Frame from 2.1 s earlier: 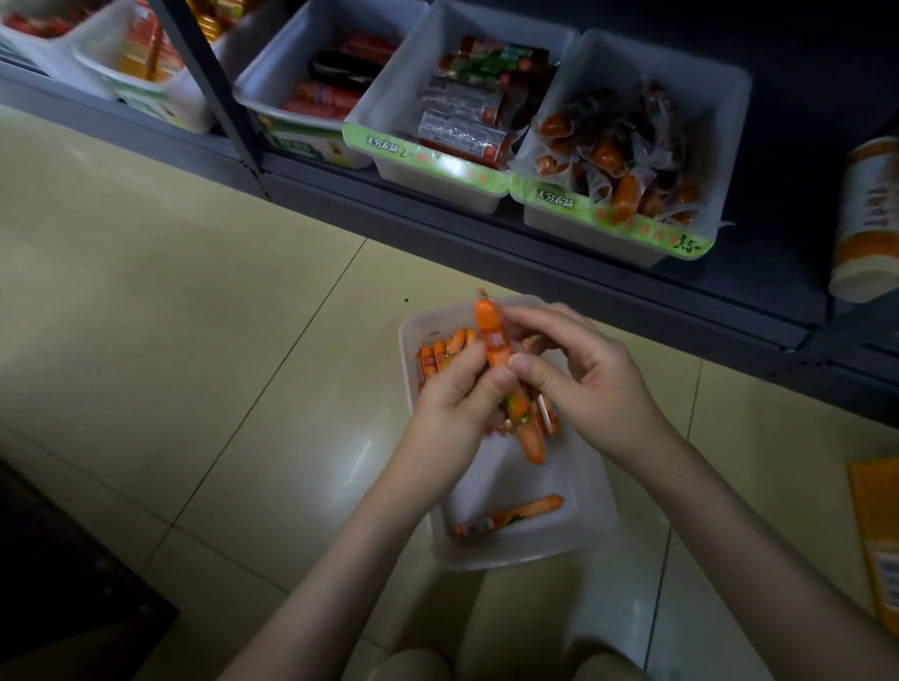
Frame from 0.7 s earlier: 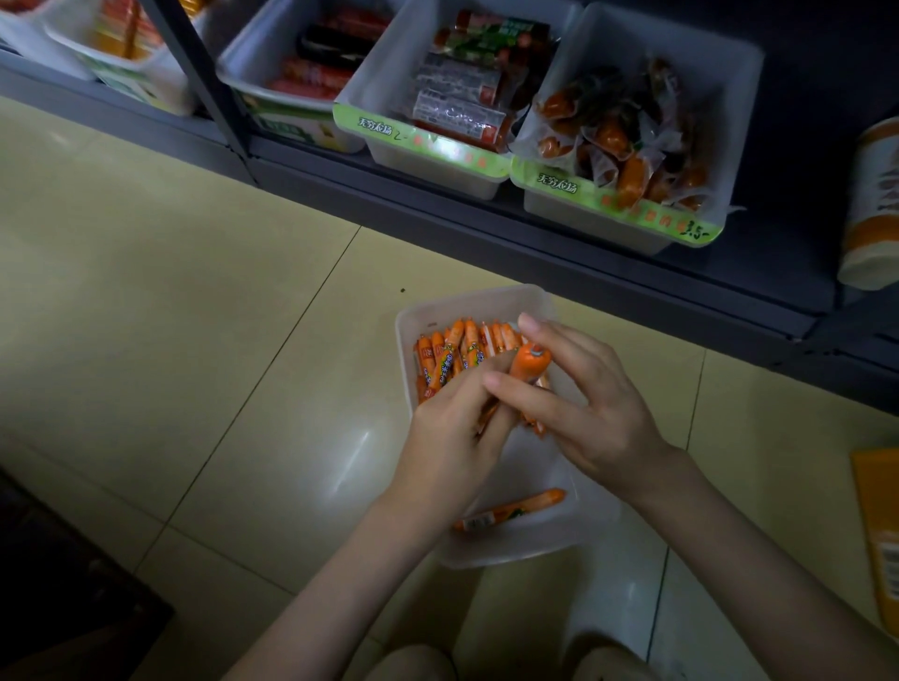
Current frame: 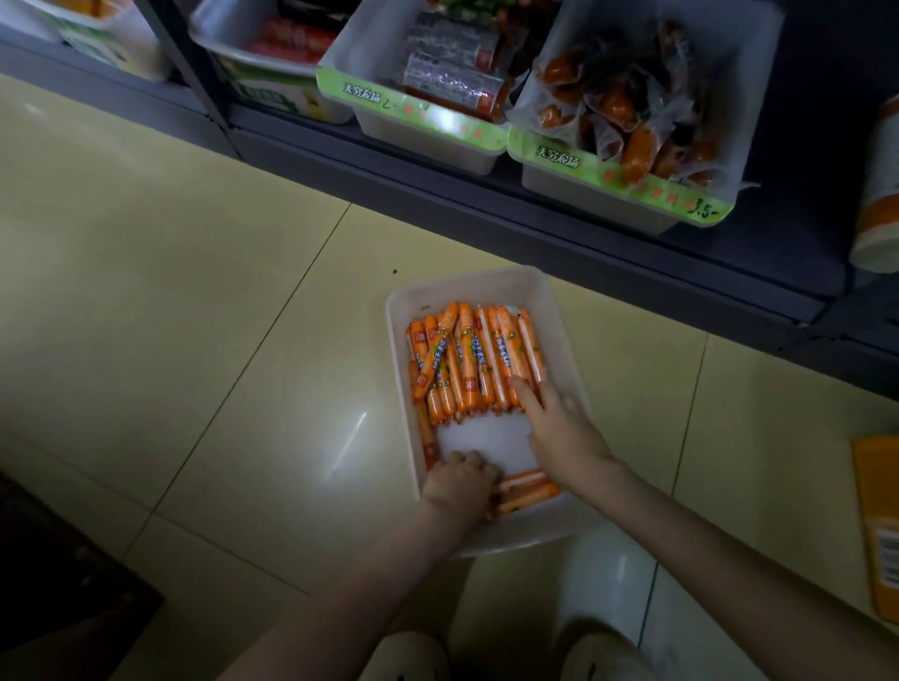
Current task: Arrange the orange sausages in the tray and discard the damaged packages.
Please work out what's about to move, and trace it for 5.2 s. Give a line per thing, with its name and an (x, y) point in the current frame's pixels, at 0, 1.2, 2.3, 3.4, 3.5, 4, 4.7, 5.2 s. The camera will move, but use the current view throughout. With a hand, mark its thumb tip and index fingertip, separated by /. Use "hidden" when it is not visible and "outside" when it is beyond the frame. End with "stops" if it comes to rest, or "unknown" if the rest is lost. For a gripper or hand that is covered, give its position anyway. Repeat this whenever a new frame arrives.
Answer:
orange wrapped sausage: (508, 484) (495, 500) stops
orange wrapped sausage: (534, 354) (509, 379) (509, 374) (489, 376) (489, 365) (488, 483) (492, 468) (492, 468)
orange wrapped sausage: hidden hidden hidden hidden hidden (537, 364) (533, 347) (510, 336)
left hand: (488, 490)/(490, 464) (501, 382)/(508, 345) (491, 363)/(536, 347) (515, 378)/(530, 362) (511, 385)/(521, 355) (477, 463)/(477, 454) (471, 444)/(472, 399) (507, 350)/(504, 309)
right hand: (535, 421)/(515, 364) (507, 369)/(502, 354) (525, 369)/(468, 347) (511, 365)/(497, 322) (510, 376)/(491, 331) (503, 476)/(486, 452) (538, 406)/(528, 376) (528, 331)/(515, 314)

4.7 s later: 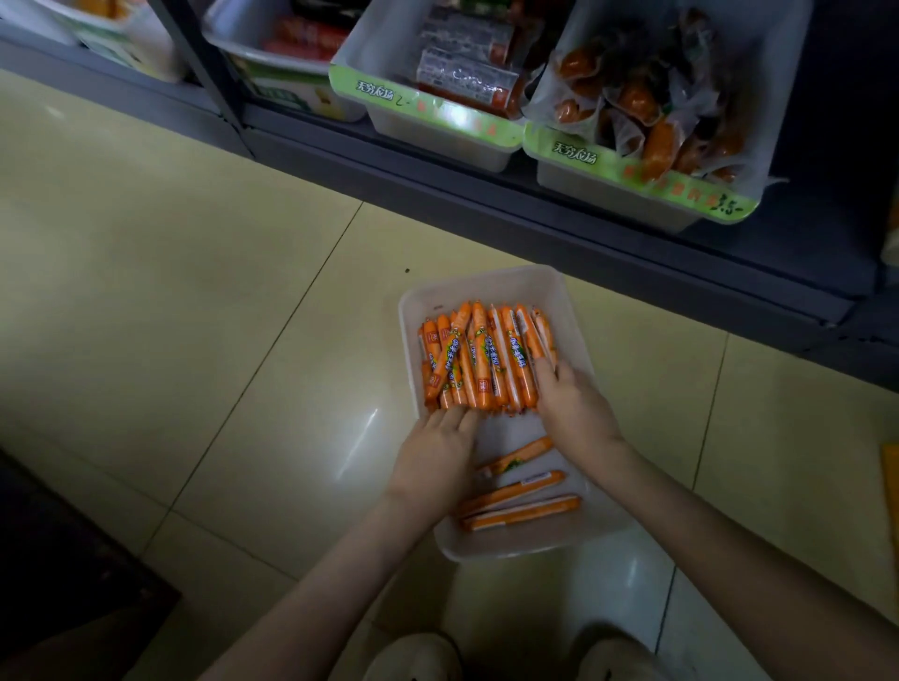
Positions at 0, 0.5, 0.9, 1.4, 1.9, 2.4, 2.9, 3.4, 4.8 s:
orange wrapped sausage: (548, 348) (527, 339) (528, 365) (489, 360) (538, 364) (517, 355) (524, 376) (512, 460) (512, 476)
orange wrapped sausage: (448, 351) (448, 351) (448, 351) (448, 351) (448, 351) (448, 351) (448, 351) (448, 351) (510, 414)
left hand: (484, 446)/(486, 401) (524, 353)/(521, 311) (525, 376)/(552, 370) (451, 318)/(487, 313) (529, 393)/(541, 341) (529, 385)/(528, 374) (526, 395)/(513, 366) (485, 469)/(489, 445) (500, 424)/(507, 408)
right hand: (553, 407)/(542, 377) (547, 335)/(533, 317) (537, 369)/(532, 340) (538, 368)/(492, 329) (534, 359)/(533, 302) (549, 361)/(490, 341) (549, 372)/(534, 344) (543, 468)/(536, 457) (532, 334)/(527, 300)

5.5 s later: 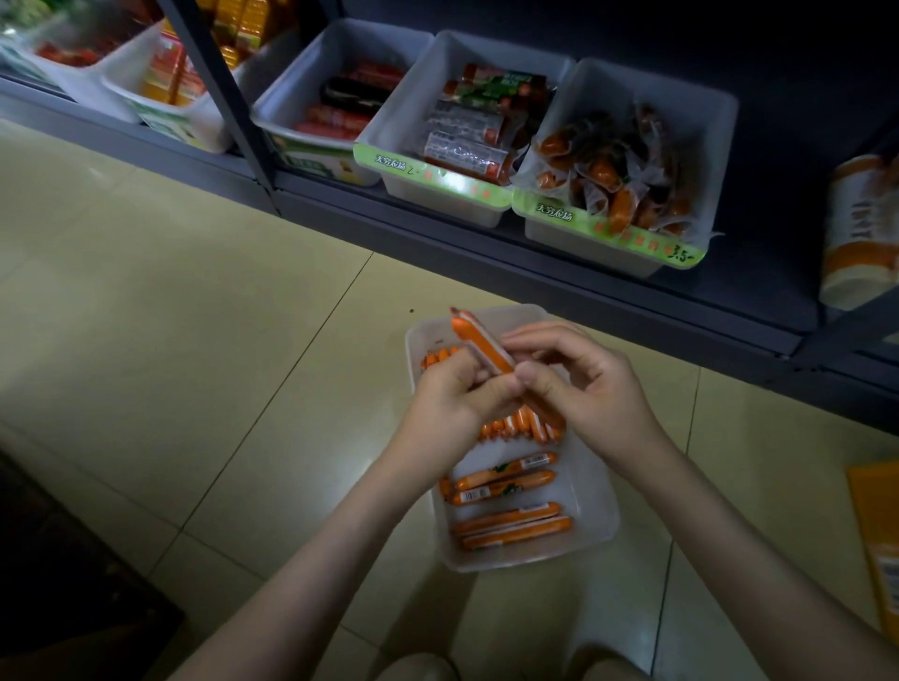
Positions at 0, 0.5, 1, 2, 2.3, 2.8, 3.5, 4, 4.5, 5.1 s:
orange wrapped sausage: (506, 371) (520, 364) (542, 364) (512, 454) (500, 453) stops
orange wrapped sausage: (440, 446) (440, 446) (440, 446) (440, 446) (440, 446) (440, 446) (441, 418) (432, 411) (444, 421) (538, 394)
left hand: (522, 370)/(526, 366) (503, 354)/(526, 366) (541, 419)/(548, 407) (492, 494)/(492, 469) (466, 463)/(468, 430) (463, 491)/(475, 453) (444, 415)/(442, 401) (458, 467)/(467, 441) (450, 407)/(447, 406) (525, 442)/(514, 451)
right hand: (515, 363)/(502, 341) (517, 373)/(507, 349) (523, 375)/(492, 343) (537, 488)/(507, 459) (520, 459)/(496, 425) (516, 463)/(495, 437) (461, 436)/(454, 377) (507, 455)/(497, 422) (494, 411)/(492, 398) (563, 332)/(549, 331)

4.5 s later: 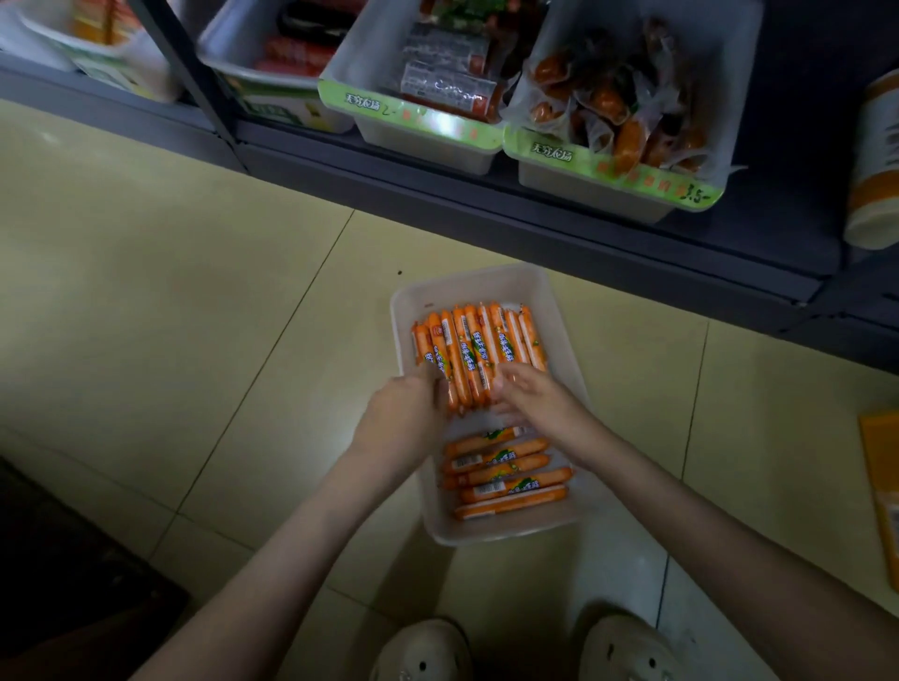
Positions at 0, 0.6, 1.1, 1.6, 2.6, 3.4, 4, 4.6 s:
orange wrapped sausage: (438, 393) (540, 365) (515, 352) (516, 351) (511, 366) (504, 435) (492, 423) (492, 423)
orange wrapped sausage: hidden hidden hidden hidden hidden (427, 363) (427, 363) (475, 351)
left hand: (444, 378)/(441, 377) (525, 414)/(514, 425) (489, 359)/(494, 333) (538, 372)/(539, 375) (526, 378)/(521, 347) (480, 447)/(487, 424) (449, 398)/(450, 378) (466, 352)/(488, 345)
right hand: (492, 379)/(489, 364) (566, 291)/(549, 292) (499, 369)/(491, 331) (506, 334)/(484, 277) (494, 366)/(487, 329) (539, 449)/(518, 434) (519, 430)/(511, 415) (486, 365)/(467, 319)

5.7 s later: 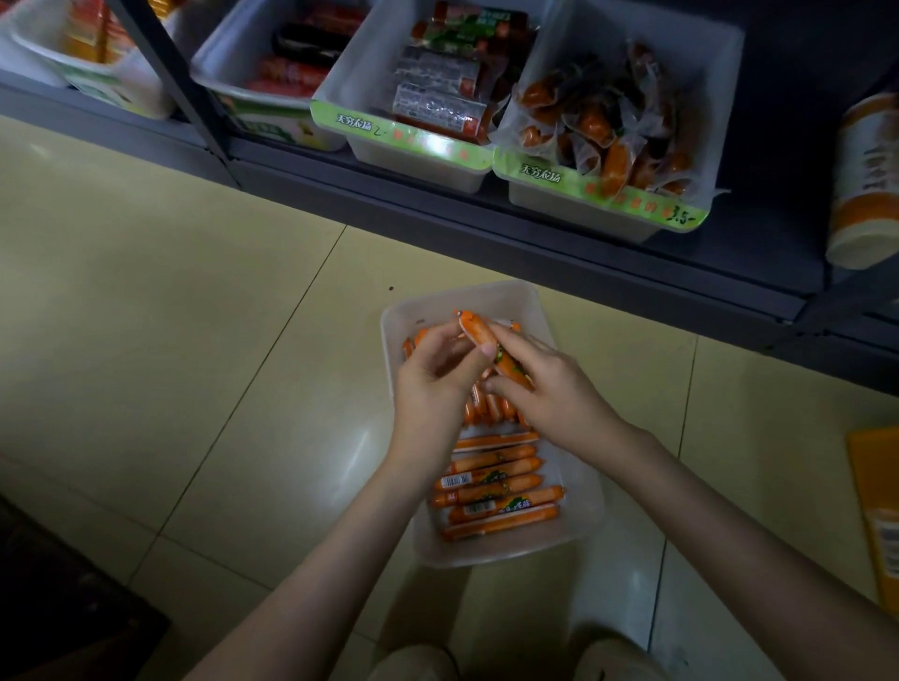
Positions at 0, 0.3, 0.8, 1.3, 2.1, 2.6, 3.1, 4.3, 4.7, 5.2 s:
orange wrapped sausage: (496, 352) (437, 316) (256, 53) hidden hidden hidden hidden hidden hidden hidden
orange wrapped sausage: hidden hidden hidden hidden hidden hidden (412, 378) (463, 327) (482, 340) (468, 315)
left hand: (488, 347)/(485, 326) (406, 293)/(404, 300) outside unknown
right hand: (482, 378)/(470, 317) (490, 345)/(478, 324) outside unknown

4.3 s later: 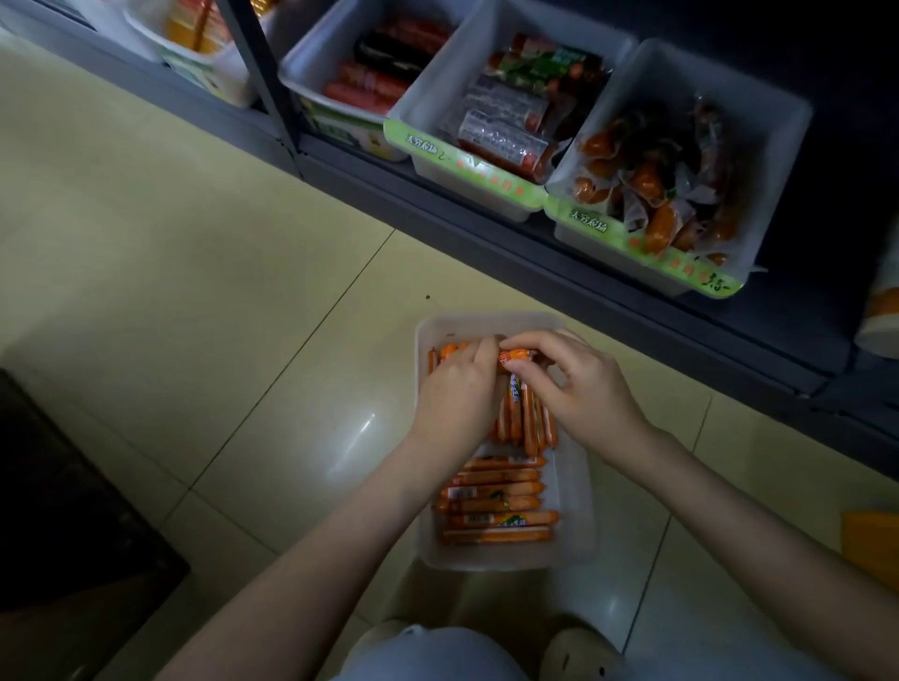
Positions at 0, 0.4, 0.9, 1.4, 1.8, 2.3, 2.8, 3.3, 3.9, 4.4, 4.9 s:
orange wrapped sausage: (492, 354) (508, 372) (499, 346) (488, 345) (472, 354) (460, 363) (422, 293) hidden hidden hidden hidden
left hand: (501, 380)/(493, 356) (532, 389)/(519, 404) (520, 353)/(507, 360) (506, 350)/(491, 335) (467, 301)/(496, 320) (445, 309)/(471, 322) (285, 50)/outside unknown
right hand: (509, 358)/(504, 343) (524, 341)/(511, 356) (536, 318)/(528, 323) (526, 316)/(515, 339) (483, 341)/(469, 304) (452, 348)/(439, 318) outside unknown

